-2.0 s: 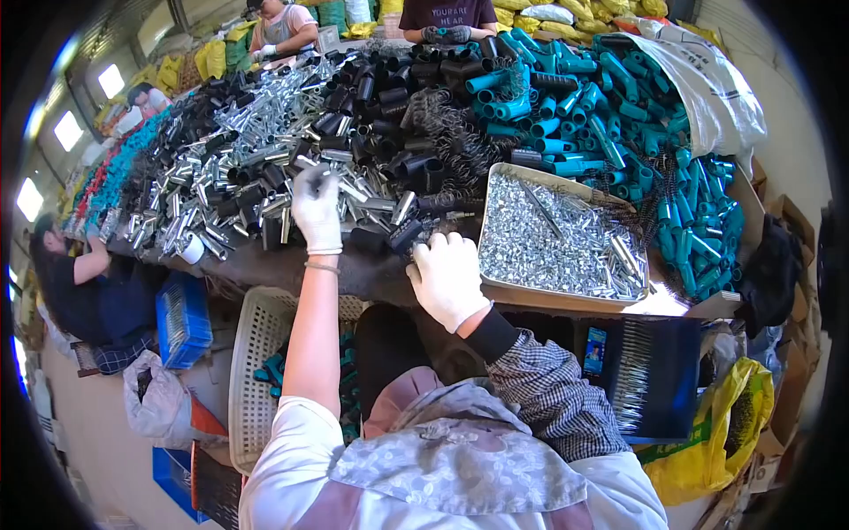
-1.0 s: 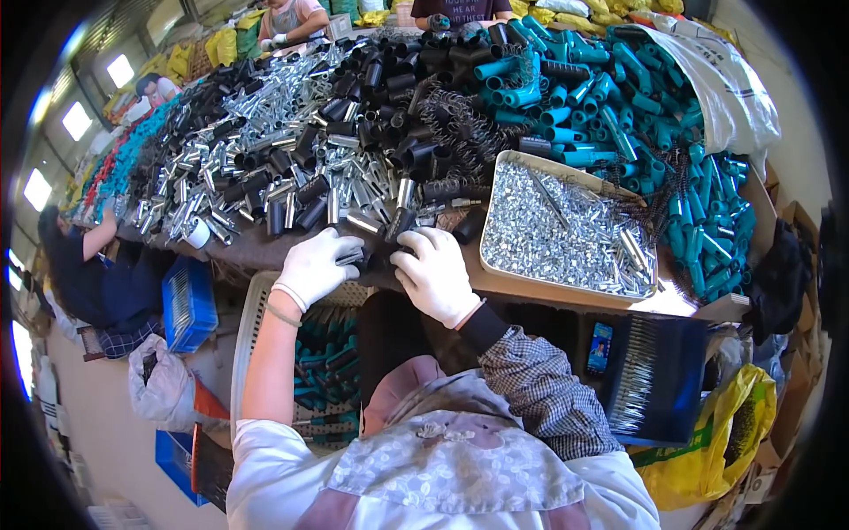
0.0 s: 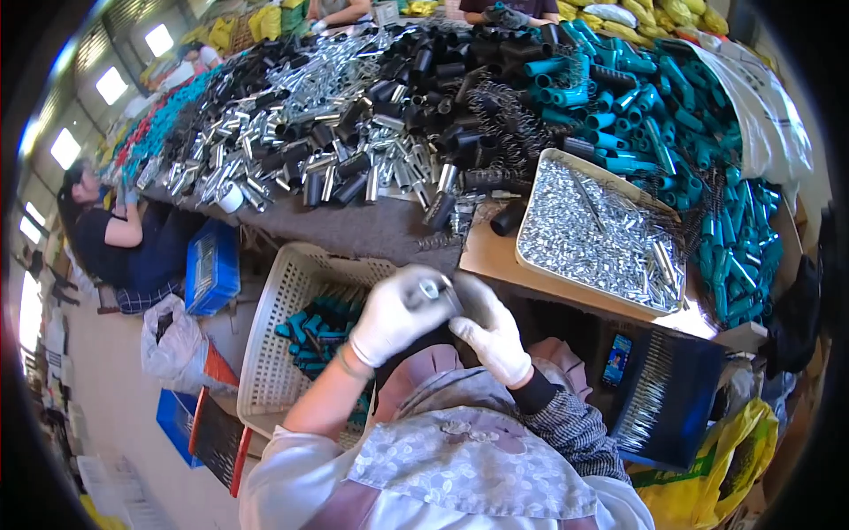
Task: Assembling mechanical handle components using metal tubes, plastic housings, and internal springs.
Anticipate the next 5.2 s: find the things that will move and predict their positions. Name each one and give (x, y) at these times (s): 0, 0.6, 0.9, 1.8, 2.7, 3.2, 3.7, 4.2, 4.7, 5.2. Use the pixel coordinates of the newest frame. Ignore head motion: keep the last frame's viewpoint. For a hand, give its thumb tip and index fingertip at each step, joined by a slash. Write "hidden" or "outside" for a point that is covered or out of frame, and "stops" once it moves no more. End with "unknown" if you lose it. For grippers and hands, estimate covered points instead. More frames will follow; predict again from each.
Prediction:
steel barrel tube: (427, 290) (450, 350) (436, 345) (440, 313) (477, 351) (507, 368) (503, 373) (506, 372) (491, 367) (509, 373)
left hand: (448, 304)/(443, 286) (448, 355)/(465, 308) (457, 369)/(456, 336) (443, 323)/(443, 302) (459, 355)/(467, 334) (499, 379)/(506, 360) (500, 382)/(503, 364) (502, 383)/(503, 365) (490, 374)/(491, 359) (504, 379)/(510, 363)
right hand: (454, 318)/(455, 288) (457, 363)/(454, 343) (461, 359)/(435, 362) (487, 317)/(465, 310) (515, 334)/(490, 340) (535, 345)/(504, 385) (688, 322)/(686, 316) (706, 304)/(704, 300) (697, 319)/(697, 314) (649, 400)/(648, 396)

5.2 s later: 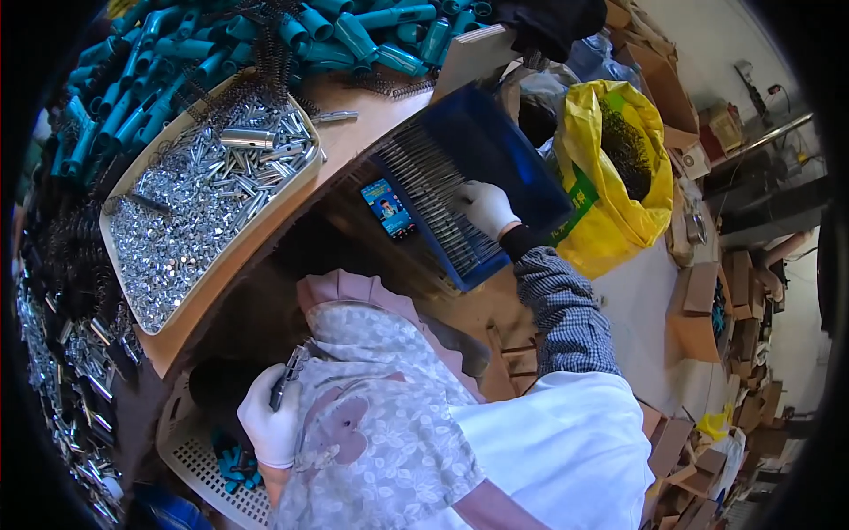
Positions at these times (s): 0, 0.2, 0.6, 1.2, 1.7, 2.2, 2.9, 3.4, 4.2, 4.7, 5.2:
steel barrel tube: (287, 378) (287, 380) (290, 386) (289, 372) (222, 398) (221, 400) (211, 406) (245, 424) (269, 425) (257, 423) (248, 419)
short coil spring: hidden hidden hidden hidden (205, 357) (203, 362) (195, 372) (247, 378) (276, 386) (260, 381) (252, 374)
thin steel striker rod: hidden hidden hidden hidden (264, 378) (270, 385) (261, 403) (274, 330) (275, 382) hidden hidden
left hand: (290, 386)/(277, 371) (289, 390)/(277, 375) (292, 397)/(280, 385) (300, 378)/(286, 358) (238, 408)/(217, 393) (234, 410)/(217, 395) (224, 426)/(209, 407) (258, 436)/(238, 422) (280, 430)/(262, 417) (268, 429)/(247, 420) (257, 426)/(239, 417)
right hand: (457, 202)/(454, 199) (429, 188)/(428, 184) (426, 186)/(426, 182) (330, 280)/(327, 254) (261, 393)/(266, 375) (276, 389)/(276, 385) (267, 415)/(263, 404) (285, 317)/(283, 309) (278, 395)/(267, 379) (287, 394)/(267, 379) (276, 245)/(259, 235)

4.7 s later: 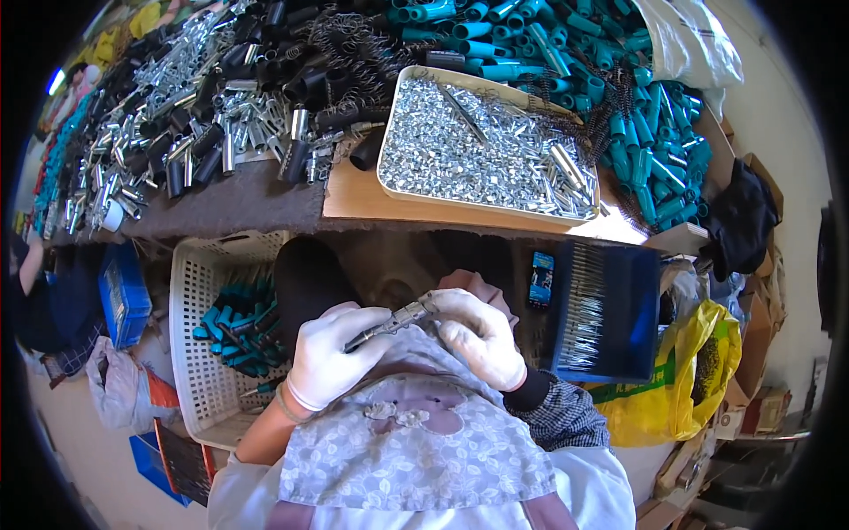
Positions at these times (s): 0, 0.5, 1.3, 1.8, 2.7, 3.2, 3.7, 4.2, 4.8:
steel barrel tube: (385, 327) (376, 317) (376, 310) (386, 311) (373, 354) hidden hidden hidden hidden
short coil spring: (428, 303) (421, 292) (415, 289) (431, 291) hidden hidden hidden hidden hidden
teal slotted plastic housing: hidden hidden hidden (694, 172) (413, 344) (417, 340) (436, 321) (395, 325) (399, 333)
left hand: (387, 340)/(382, 318) (377, 328)/(371, 309) (372, 324)/(369, 307) (386, 325)/(381, 303) (396, 367)/(398, 329) (435, 354)/(437, 318) (429, 344)/(430, 310) (407, 340)/(401, 306) (407, 348)/(404, 319)
right hand: (443, 331)/(427, 307) (547, 242)/(540, 225) (661, 170)/(658, 160) (696, 171)/(696, 159) (430, 349)/(420, 318) (431, 332)/(418, 297) (540, 171)/(543, 171) (426, 324)/(422, 313) (415, 341)/(430, 319)

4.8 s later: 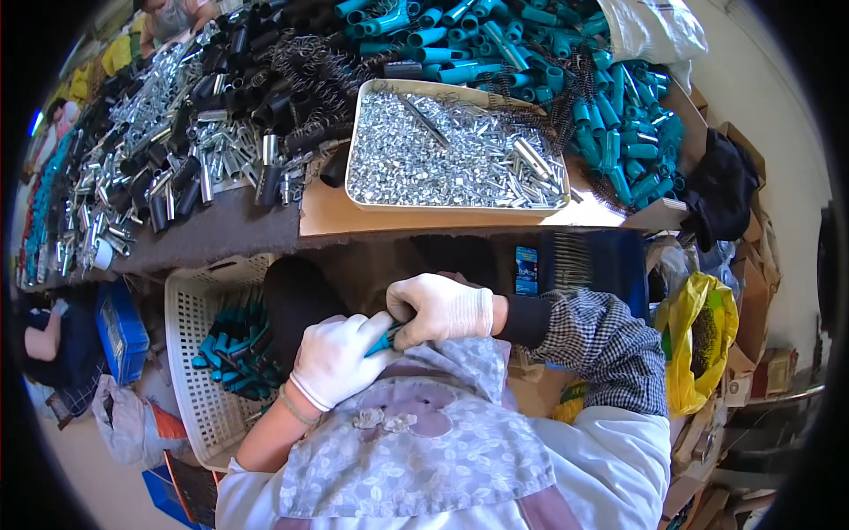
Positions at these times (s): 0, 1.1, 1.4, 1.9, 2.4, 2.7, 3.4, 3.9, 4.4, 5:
steel barrel tube: hidden hidden hidden hidden hidden hidden hidden hidden (320, 371) (276, 368)
teal slotted plastic housing: (383, 341) (386, 312) (386, 317) (383, 326) (390, 324) (371, 334) (368, 295) (345, 276) (323, 295) (257, 302)
small metal pin: hidden (462, 142) (456, 172) (427, 250) (401, 322) hidden hidden hidden hidden hidden
small metal catch piece: hidden hidden hidden hidden hidden hidden (451, 140) (345, 283) hidden hidden
left hand: (393, 354)/(387, 327) (378, 338)/(370, 301) (375, 341)/(371, 305) (382, 342)/(380, 275) (381, 342)/(376, 284) (385, 348)/(363, 290) (360, 328)/(351, 294) (340, 317)/(334, 284) (313, 324)/(320, 296) (244, 321)/(259, 294)
right hand: (400, 346)/(412, 323) (465, 144)/(465, 141) (464, 160)/(461, 163) (394, 306)/(395, 300) (403, 341)/(391, 311) (398, 338)/(376, 315) (454, 142)/(449, 141) (348, 299)/(353, 297) (299, 306)/(309, 277) (271, 191)/(265, 187)

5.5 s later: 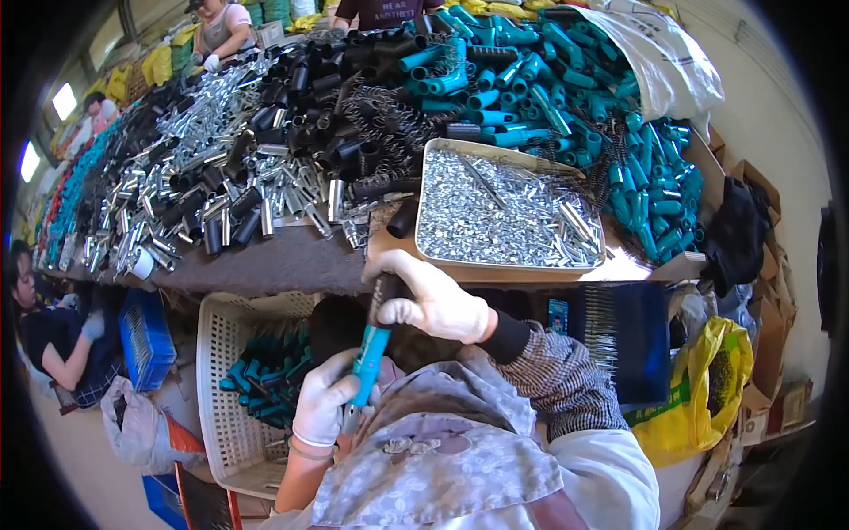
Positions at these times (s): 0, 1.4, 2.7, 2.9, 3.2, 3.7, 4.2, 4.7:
teal slotted plastic housing: (370, 358) (443, 346) (388, 322) (395, 323) (427, 333) (411, 369) (389, 399) (394, 413)
black grip sleeve: (385, 301) (440, 350) (386, 325) (390, 327) (424, 335) (421, 361) (407, 396) (415, 410)
long black coil spring: hidden hidden (412, 294) (418, 295) (459, 301) hidden hidden hidden
teal pistol-grip handle: hidden hidden (462, 37) (551, 13) (551, 203) (514, 340) (488, 347) (491, 359)
left hand: (360, 377)/(368, 354) (456, 369)/(437, 337) (400, 347)/(380, 306) (403, 351)/(387, 311) (437, 360)/(417, 315) (430, 391)/(419, 345) (401, 418)/(405, 399) (405, 431)/(412, 412)
right hand: (376, 315)/(367, 274) (542, 143)/(546, 142) (452, 45)/(472, 44) (526, 13)/(552, 7) (541, 178)/(555, 147) (557, 322)/(504, 318) (475, 390)/(448, 389) (479, 393)/(451, 399)

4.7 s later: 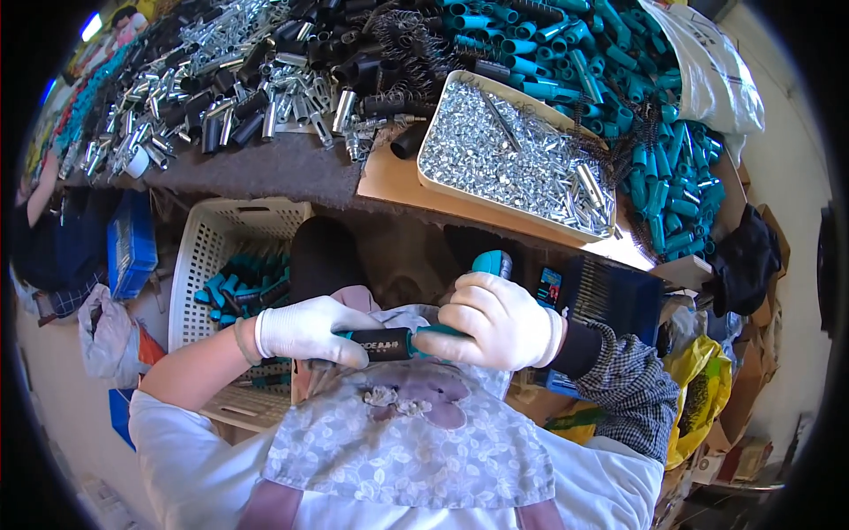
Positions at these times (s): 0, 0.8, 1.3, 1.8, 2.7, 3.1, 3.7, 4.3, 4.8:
steel barrel tube: hidden hidden hidden hidden hidden hidden (385, 255) (378, 254) (389, 301)
teal slotted plastic housing: (358, 343) (361, 313) (333, 291) (307, 298) (358, 288) (383, 283) (405, 281) (405, 277) (426, 330)
black grip sleeve: (381, 344) (385, 312) (349, 285) (317, 292) (361, 317) (402, 311) (425, 314) hidden hidden
teal pistol-grip handle: (475, 302) (463, 313) (435, 269) (392, 260) (406, 302) (438, 339) (452, 348) (498, 304) hidden
steel nozzle tip: hidden hidden hidden hidden hidden hidden (373, 125) (343, 224) (359, 278)
left hand: (366, 365)/(378, 347) (363, 336)/(377, 294) (338, 305)/(330, 295) (330, 322)/(326, 304) (356, 324)/(346, 319) (368, 275)/(379, 255) (333, 162)/(359, 132) (347, 219)/(345, 213) (366, 302)/(371, 259)
right hand: (454, 339)/(422, 337) (447, 334)/(423, 295) (498, 265)/(440, 238) (463, 294)/(428, 263) (424, 285)/(408, 272) (386, 285)/(377, 278) (393, 292)/(384, 271) (388, 283)/(391, 238) (404, 317)/(382, 310)

